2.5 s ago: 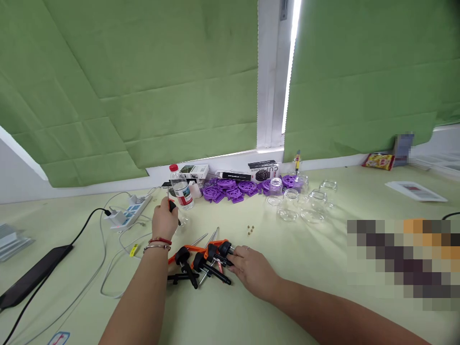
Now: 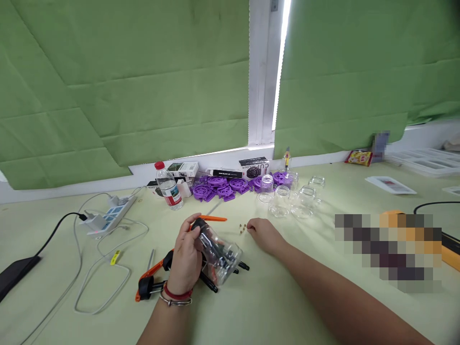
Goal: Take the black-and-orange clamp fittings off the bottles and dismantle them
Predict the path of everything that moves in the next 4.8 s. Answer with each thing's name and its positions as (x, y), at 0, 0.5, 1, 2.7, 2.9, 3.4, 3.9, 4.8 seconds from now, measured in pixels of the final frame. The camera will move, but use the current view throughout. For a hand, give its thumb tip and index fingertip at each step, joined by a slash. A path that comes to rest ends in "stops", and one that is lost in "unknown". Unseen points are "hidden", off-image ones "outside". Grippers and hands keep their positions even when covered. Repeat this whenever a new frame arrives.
clear flask-shaped bottle: (220, 257) (232, 243) (231, 251) (262, 239) (297, 217) (304, 220) stops
black-and-orange sprayer fitting: (199, 227) (200, 231) (202, 240) (194, 238) (182, 239) (181, 244) (195, 232) (195, 229)
left hand: (201, 228)/(201, 215) (205, 230)/(200, 216) (200, 226)/(207, 221) (190, 226)/(195, 220) (185, 224)/(188, 225) (185, 231)/(186, 236) (202, 234)/(200, 236) (209, 244)/(210, 233)
right hand: (250, 229)/(248, 233) (250, 219)/(239, 232) (240, 269)/(232, 240) (274, 252)/(269, 243) (293, 229)/(305, 214) (295, 230)/(314, 211) (291, 226)/(309, 206) (230, 231)/(227, 230)

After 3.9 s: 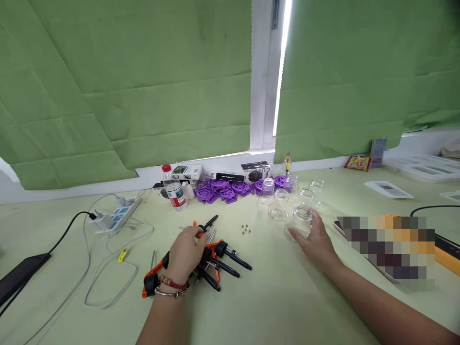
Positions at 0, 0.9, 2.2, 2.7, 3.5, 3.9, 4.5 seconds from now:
black-and-orange sprayer fitting: (206, 254) (204, 249) (214, 247) (213, 246) (208, 244) (208, 244) hidden
left hand: (207, 233)/(204, 236) (213, 243)/(213, 232) (224, 248)/(230, 236) (225, 248)/(229, 236) (220, 242)/(221, 231) (220, 243)/(222, 231) unknown
right hand: (291, 227)/(308, 208) (233, 231)/(230, 230) (234, 222)/(237, 227) (236, 226)/(238, 226) (245, 223)/(240, 224) (242, 237)/(237, 225) (245, 232)/(244, 221)

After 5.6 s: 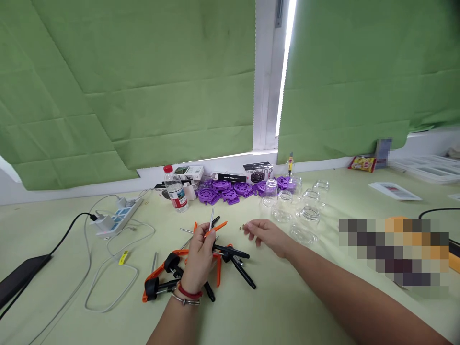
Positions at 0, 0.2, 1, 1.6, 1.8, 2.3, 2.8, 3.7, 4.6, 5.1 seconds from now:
black-and-orange sprayer fitting: (210, 241) (218, 242) (232, 225) (240, 230) (241, 230) (240, 233) (240, 232) (239, 231) (224, 230) (221, 231)
black pump tube: (238, 253) (249, 252) (250, 241) (251, 242) (252, 243) (251, 243) (250, 240) (249, 241) (259, 239) (269, 239)
orange trigger lever: (218, 227) (227, 226) hidden hidden hidden hidden hidden hidden hidden (211, 263)
left hand: (215, 230)/(215, 226) (224, 234)/(220, 230) (247, 233)/(236, 218) (257, 251)/(242, 221) (255, 251)/(244, 220) (254, 247)/(243, 227) (252, 243)/(243, 227) (254, 249)/(241, 227) (240, 244)/(231, 231) (256, 250)/(252, 237)
right hand: (247, 227)/(246, 234) (244, 258)/(248, 266) (255, 240)/(254, 253) (253, 244)/(255, 257) (251, 241)/(254, 255) (255, 242)/(246, 239) (255, 239)/(245, 239) (258, 237)/(249, 233) (266, 244)/(266, 249) (278, 238)/(278, 247)

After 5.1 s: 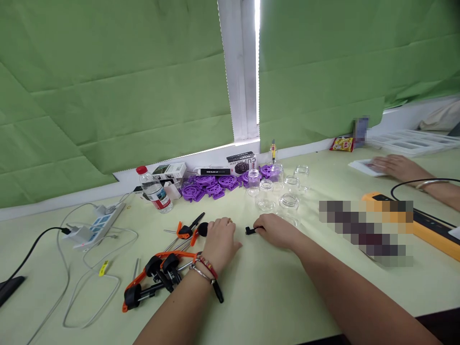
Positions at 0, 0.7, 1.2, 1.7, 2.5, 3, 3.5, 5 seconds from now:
left hand: (239, 244)/(235, 232) (230, 234)/(232, 238) (244, 221)/(245, 223) (243, 230)/(246, 228) (245, 230)/(246, 228) (239, 223)/(241, 227) (242, 220)/(243, 224) (243, 227)/(245, 228)
right hand: (260, 229)/(260, 238) (257, 230)/(255, 231) (251, 218)/(247, 221) (255, 225)/(253, 228) (257, 224)/(257, 229) (259, 226)/(254, 230) (255, 226)/(255, 232) (256, 222)/(256, 228)

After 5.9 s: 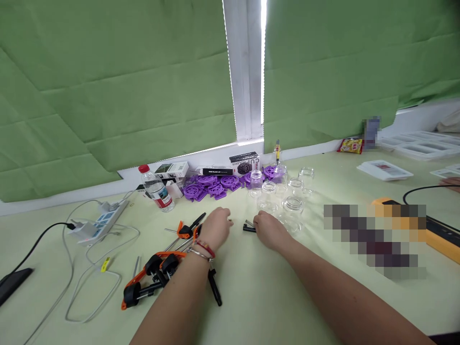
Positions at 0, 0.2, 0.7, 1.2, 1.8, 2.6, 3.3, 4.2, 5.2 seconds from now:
black-and-orange sprayer fitting: (201, 230) (204, 231) (205, 228) (203, 230) (191, 228) (193, 225) (204, 230) (218, 250) (222, 264)
thin metal piston rod: hidden hidden hidden hidden hidden hidden hidden (211, 263) (225, 246)
orange trigger lever: hidden hidden hidden hidden hidden (194, 239) (209, 243) (231, 265) (231, 291)
left hand: (230, 223)/(229, 221) (202, 226)/(201, 226) (201, 229)/(203, 227) (198, 225)/(201, 227) (192, 222)/(193, 224) (194, 225)/(197, 211) (207, 228)/(210, 218) (216, 286)/(219, 231) (213, 265)/(222, 251)
right hand: (258, 224)/(259, 232) (258, 224)/(258, 231) (262, 215)/(260, 225) (238, 233)/(232, 239) (208, 231)/(206, 210) (202, 213)/(202, 222) (217, 229)/(214, 219) (229, 241)/(221, 238) (227, 239)/(227, 246)

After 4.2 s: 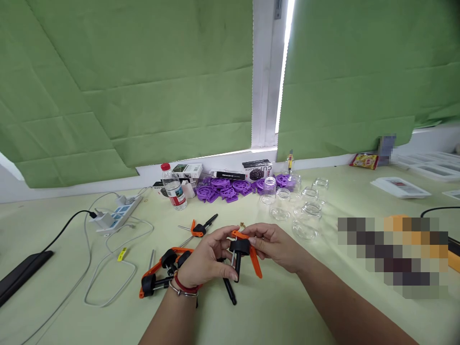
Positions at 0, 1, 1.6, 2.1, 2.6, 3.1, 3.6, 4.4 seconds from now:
black-and-orange sprayer fitting: (241, 246) (243, 260) (227, 246) (204, 241) (227, 243) (225, 246) (196, 225) (211, 222)
black-and-orange sprayer fitting: (148, 284) (148, 284) (148, 284) (137, 288) stops
black-and-orange sprayer fitting: (168, 259) (168, 259) (168, 259) (147, 253) (146, 249) stops
black-and-orange sprayer fitting: (184, 260) (184, 260) (184, 260) (161, 251) (161, 247) stops
thin metal piston rod: (234, 258) (244, 245) (256, 213) (227, 228) (226, 226) (226, 226) (226, 226) hidden
orange trigger lever: (254, 261) (253, 286) (227, 268) (202, 259) (234, 259) (244, 253) (249, 207) (248, 208)
left hand: (239, 279)/(241, 229) (236, 260)/(241, 249) (226, 230)/(232, 247) (211, 229)/(205, 243) (223, 233)/(233, 231) (235, 246)/(233, 237) (191, 216)/(198, 214) (212, 221)/(207, 216)
right hand: (250, 239)/(240, 236) (245, 238)/(245, 245) (261, 215)/(264, 215) (228, 237)/(228, 242) (236, 245)/(229, 248) (244, 255)/(246, 259) (250, 213)/(252, 214) (219, 236)/(218, 236)

